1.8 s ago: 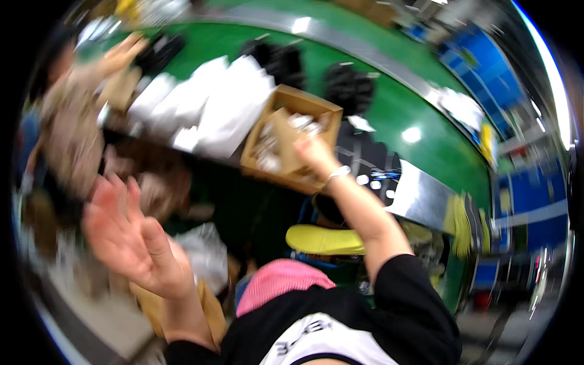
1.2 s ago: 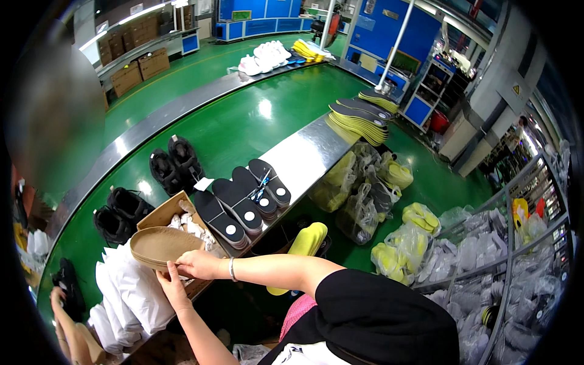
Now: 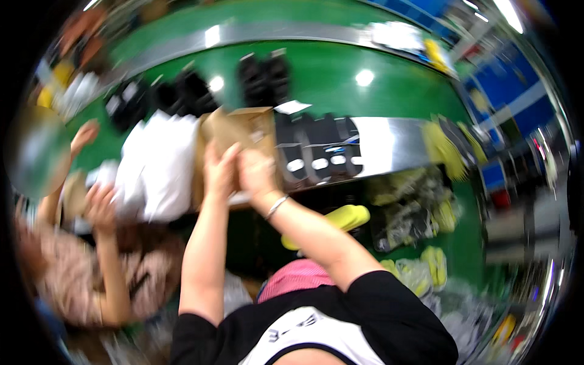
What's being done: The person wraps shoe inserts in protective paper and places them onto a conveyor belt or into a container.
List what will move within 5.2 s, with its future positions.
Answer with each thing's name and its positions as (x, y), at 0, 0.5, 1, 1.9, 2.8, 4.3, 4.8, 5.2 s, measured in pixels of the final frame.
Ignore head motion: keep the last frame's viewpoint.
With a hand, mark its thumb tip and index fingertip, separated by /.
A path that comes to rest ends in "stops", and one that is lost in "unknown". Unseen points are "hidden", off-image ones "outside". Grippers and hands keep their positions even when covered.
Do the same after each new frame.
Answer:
stack of brown cardboard shoe inserts: (228, 139) (247, 143) (308, 150) (359, 223) (271, 329) (204, 299) (250, 281) (298, 265)
white wrapping paper sheet: hidden (202, 320) (202, 320) (202, 320) (202, 320) (210, 331) (270, 243) (350, 232)
stack of brown cardboard shoe inserts: hidden hidden (283, 164) (236, 162) stops
left hand: (235, 146)/(223, 137) (268, 166)/(238, 134) (301, 186)/(265, 153) (338, 206)/(323, 184) (267, 341)/(269, 331) (227, 310)/(226, 299) (240, 287)/(241, 283) (285, 276)/(282, 270)
right hand: (239, 157)/(237, 162) (258, 151)/(259, 159) (313, 162)/(313, 169) (392, 211)/(380, 205) (239, 304)/(240, 301) (246, 329)/(225, 311) (295, 217)/(283, 216) (360, 202)/(348, 201)

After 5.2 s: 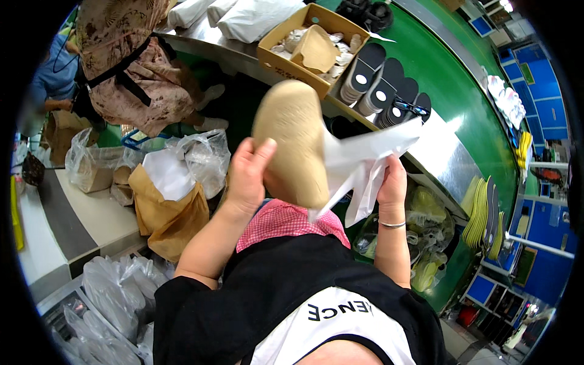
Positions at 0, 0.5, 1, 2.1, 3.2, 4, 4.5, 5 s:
stack of brown cardboard shoe inserts: (292, 144) (327, 166) (342, 181) hidden (413, 175) hidden hidden hidden
white wrapping paper sheet: (363, 164) (402, 222) (382, 231) (389, 213) (383, 230) (403, 269) (401, 253) (420, 222)
left hand: (270, 142)/(273, 139) (318, 165)/(317, 162) (345, 194)/(353, 194) (376, 177)/(386, 172) (375, 177)/(385, 182) (414, 159)/(413, 162) (410, 179)/(406, 178) (403, 203)/(395, 181)
right hand: (391, 155)/(380, 146) (429, 196)/(418, 186) (339, 261)/(334, 244) (386, 209)/(403, 195) (395, 220)/(410, 193) (387, 243)/(427, 232) (382, 236)/(424, 222) (409, 201)/(445, 196)

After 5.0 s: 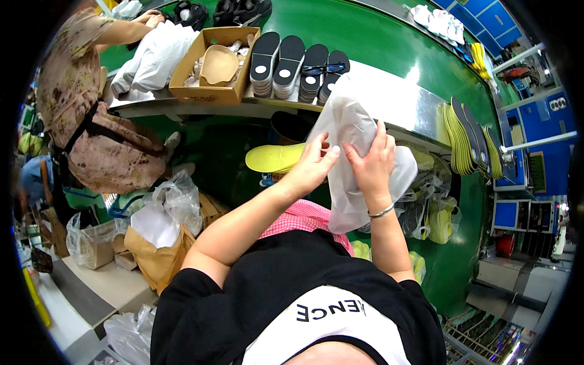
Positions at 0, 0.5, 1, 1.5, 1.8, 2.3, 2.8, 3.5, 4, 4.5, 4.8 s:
stack of brown cardboard shoe inserts: hidden (330, 106) (333, 113) (335, 119) (327, 100) (314, 143) hidden hidden hidden hidden hidden
white wrapping paper sheet: (358, 155) (331, 170) (317, 173) (329, 173) (314, 168) (372, 137) (299, 160) (296, 165) (307, 170) (320, 155) (338, 168)
left hand: (336, 148)/(327, 136) (305, 130)/(308, 127) (305, 119)/(304, 120) (321, 157)/(334, 145) (316, 163)/(329, 149) (305, 145)/(318, 139) (288, 144)/(316, 142) (272, 145)/(307, 143) (241, 103)/(289, 109) (265, 88)/(254, 79) (323, 150)/(319, 143)
right hand: (348, 146)/(382, 122) (347, 165)/(354, 143) (331, 176)/(344, 150) (378, 142)/(351, 124) (356, 137)/(356, 117) (328, 166)/(326, 149) (309, 184)/(294, 165) (331, 146)/(351, 116) (338, 157)/(365, 118) (357, 137)/(387, 117) (340, 162)/(376, 133)

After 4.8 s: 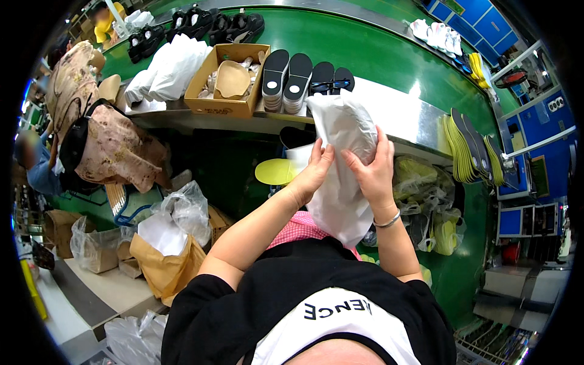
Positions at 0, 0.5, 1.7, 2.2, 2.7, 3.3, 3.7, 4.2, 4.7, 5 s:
white wrapping paper sheet: (343, 162) (351, 181) (391, 92) (336, 117) (313, 106) (323, 119) (340, 114) (329, 128) (346, 168) (342, 166)
left hand: (329, 144)/(325, 144) (319, 142)/(345, 148) (276, 138)/(275, 142) (295, 128)/(323, 132) (282, 126)/(301, 121) (290, 142)/(311, 138) (288, 132)/(296, 131) (297, 139)/(319, 144) (320, 180)/(321, 189) (302, 180)/(306, 184)
right hand: (345, 153)/(376, 128) (382, 181)/(358, 154) (393, 109)/(400, 91) (324, 172)/(320, 155) (352, 125)/(325, 129) (343, 148)/(326, 132) (354, 146)/(337, 134) (357, 151)/(328, 147) (389, 128)/(387, 131) (372, 141)/(377, 130)

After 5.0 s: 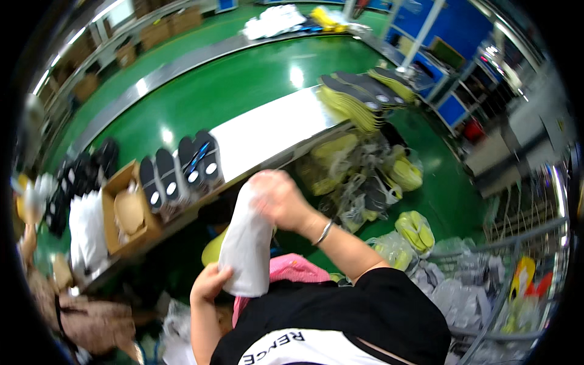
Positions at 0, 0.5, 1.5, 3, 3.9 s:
white wrapping paper sheet: (250, 237) (257, 241) (115, 216) (80, 256) (89, 275)
left hand: (230, 269)/(238, 265) (232, 255)/(239, 242) (121, 248)/(128, 234) (111, 291)/(86, 278) (99, 277)/(103, 276)
right hand: (255, 202)/(254, 187) (260, 209)/(279, 210) (118, 214)/(125, 213) (73, 232)/(79, 221) (88, 253)/(90, 241)

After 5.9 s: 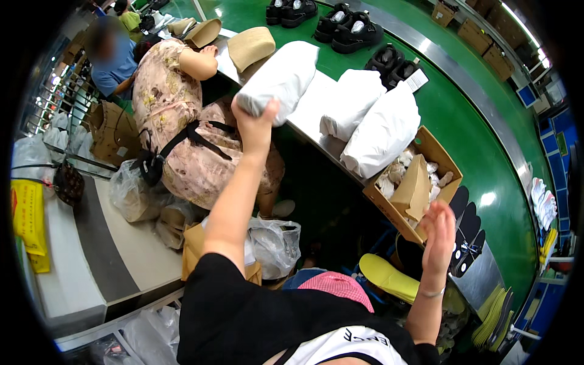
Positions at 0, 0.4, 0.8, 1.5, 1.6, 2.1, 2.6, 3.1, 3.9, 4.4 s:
white wrapping paper sheet: (278, 80) (298, 67) (304, 66) (320, 66) (320, 66) hidden hidden hidden hidden hidden
stack of brown cardboard shoe inserts: (412, 187) (412, 187) (412, 187) (430, 170) (424, 190) (413, 245) (463, 222) (419, 254) (451, 296) (415, 275)
left hand: (282, 102)/(252, 91) (302, 82)/(278, 73) (289, 80)/(273, 66) (375, 203)/(374, 196) (403, 200)/(388, 178) (432, 253)/(430, 234) (454, 226)/(450, 204) (429, 277)/(435, 252) (429, 157)/(411, 153) (417, 220)/(400, 193)
right hand: (442, 217)/(438, 204) (373, 308)/(371, 308) (377, 303)/(374, 305) (428, 190)/(432, 204) (422, 219)/(429, 232) (430, 263)/(424, 269) (483, 264)/(485, 266) (444, 270)/(440, 274) (481, 298)/(479, 287) (441, 278)/(436, 270)

